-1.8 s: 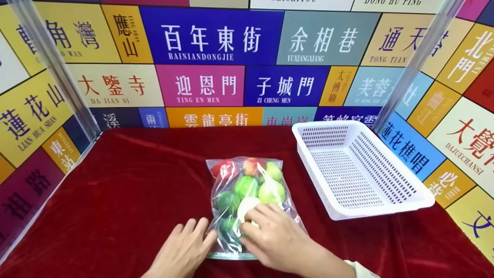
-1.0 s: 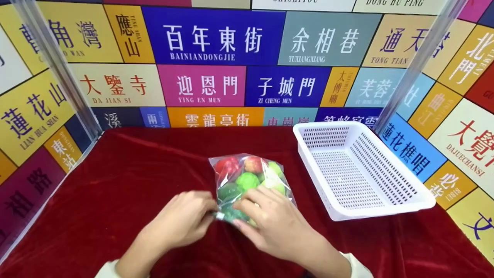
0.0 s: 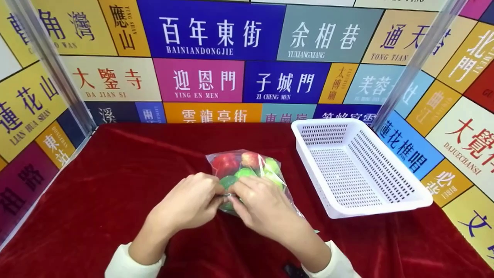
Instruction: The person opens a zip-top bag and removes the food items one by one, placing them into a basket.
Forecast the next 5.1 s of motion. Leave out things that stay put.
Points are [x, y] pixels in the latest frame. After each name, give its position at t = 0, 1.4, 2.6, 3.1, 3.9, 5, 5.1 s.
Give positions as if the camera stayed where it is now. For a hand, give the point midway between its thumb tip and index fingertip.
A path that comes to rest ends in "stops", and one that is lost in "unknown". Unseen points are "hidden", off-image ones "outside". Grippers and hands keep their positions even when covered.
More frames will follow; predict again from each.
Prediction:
dark green avocado: hidden [218, 189] [215, 187] [227, 208] stops
dark green avocado: [228, 182] [223, 172] [219, 172] [220, 185] [220, 182] [220, 189] [220, 189]
left hand: [224, 199] [205, 181] [193, 184] [225, 215] [209, 200] [216, 184] [216, 185]
right hand: [235, 193] [260, 180] [295, 167] [297, 174] [302, 186] [247, 191] [245, 191]

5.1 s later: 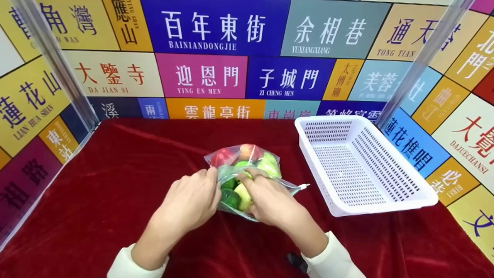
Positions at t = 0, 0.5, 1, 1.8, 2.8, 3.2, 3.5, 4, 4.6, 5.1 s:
pale yellow round fruit: [245, 196] [245, 202] [244, 204] [247, 214] [304, 152] [316, 118] [324, 119] [323, 135] [313, 140] [311, 140]
left hand: [218, 181] [217, 193] [216, 194] [216, 196] [216, 199] [216, 199] [215, 198] stops
right hand: [247, 188] [248, 199] [250, 203] [252, 213] [301, 153] [318, 114] [323, 107] [324, 127] [315, 136] [312, 133]

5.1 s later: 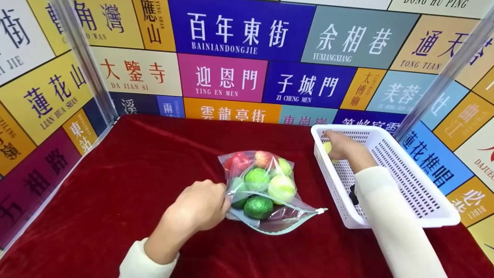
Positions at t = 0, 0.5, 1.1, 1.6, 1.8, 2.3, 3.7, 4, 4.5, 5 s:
dark green avocado: [259, 207] [259, 207] [259, 207] [259, 207] [259, 207] [259, 207] [256, 207] [257, 210] [268, 215] [290, 193]
right hand: [328, 141] [328, 141] [332, 128] [320, 126] [294, 175] [262, 201] [263, 204] [264, 208] [268, 210] [288, 186]

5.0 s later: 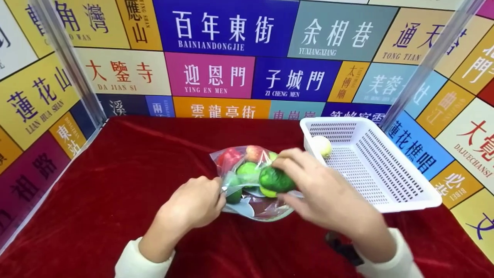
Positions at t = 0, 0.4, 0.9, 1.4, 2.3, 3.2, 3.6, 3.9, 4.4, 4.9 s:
dark green avocado: [276, 178] [305, 139] [336, 101] [340, 114] [334, 137] [333, 143] [337, 148] stops
right hand: [278, 176] [307, 136] [339, 97] [345, 109] [341, 130] [340, 140] [336, 120] [330, 90] [304, 153] [248, 195]

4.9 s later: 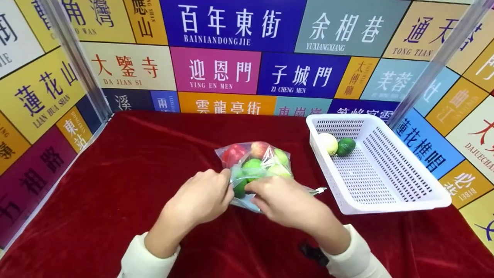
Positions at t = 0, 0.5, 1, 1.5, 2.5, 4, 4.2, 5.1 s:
dark green avocado: [240, 186] [240, 186] [240, 187] [239, 189] [254, 204] [336, 110] [352, 96] [366, 133]
right hand: [254, 192] [245, 188] [240, 184] [241, 188] [251, 199] [338, 107] [352, 93] [369, 129]

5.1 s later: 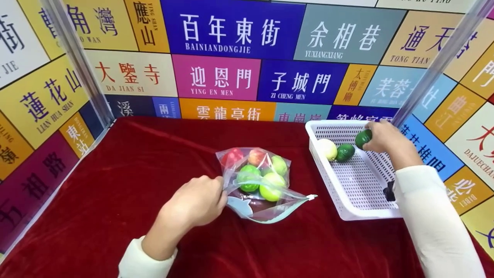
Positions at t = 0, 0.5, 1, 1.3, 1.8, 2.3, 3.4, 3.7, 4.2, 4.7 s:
clear zip-top bag: [258, 185] [258, 185] [257, 185] [257, 184] [257, 184] [257, 183] [255, 179] [256, 176] stops
dark green avocado: [364, 139] [362, 154] [360, 157] [359, 157] [364, 158] stops
right hand: [368, 135] [369, 151] [368, 154] [366, 153] [355, 133] [319, 116] [260, 197] [260, 190] [259, 181] [271, 172]

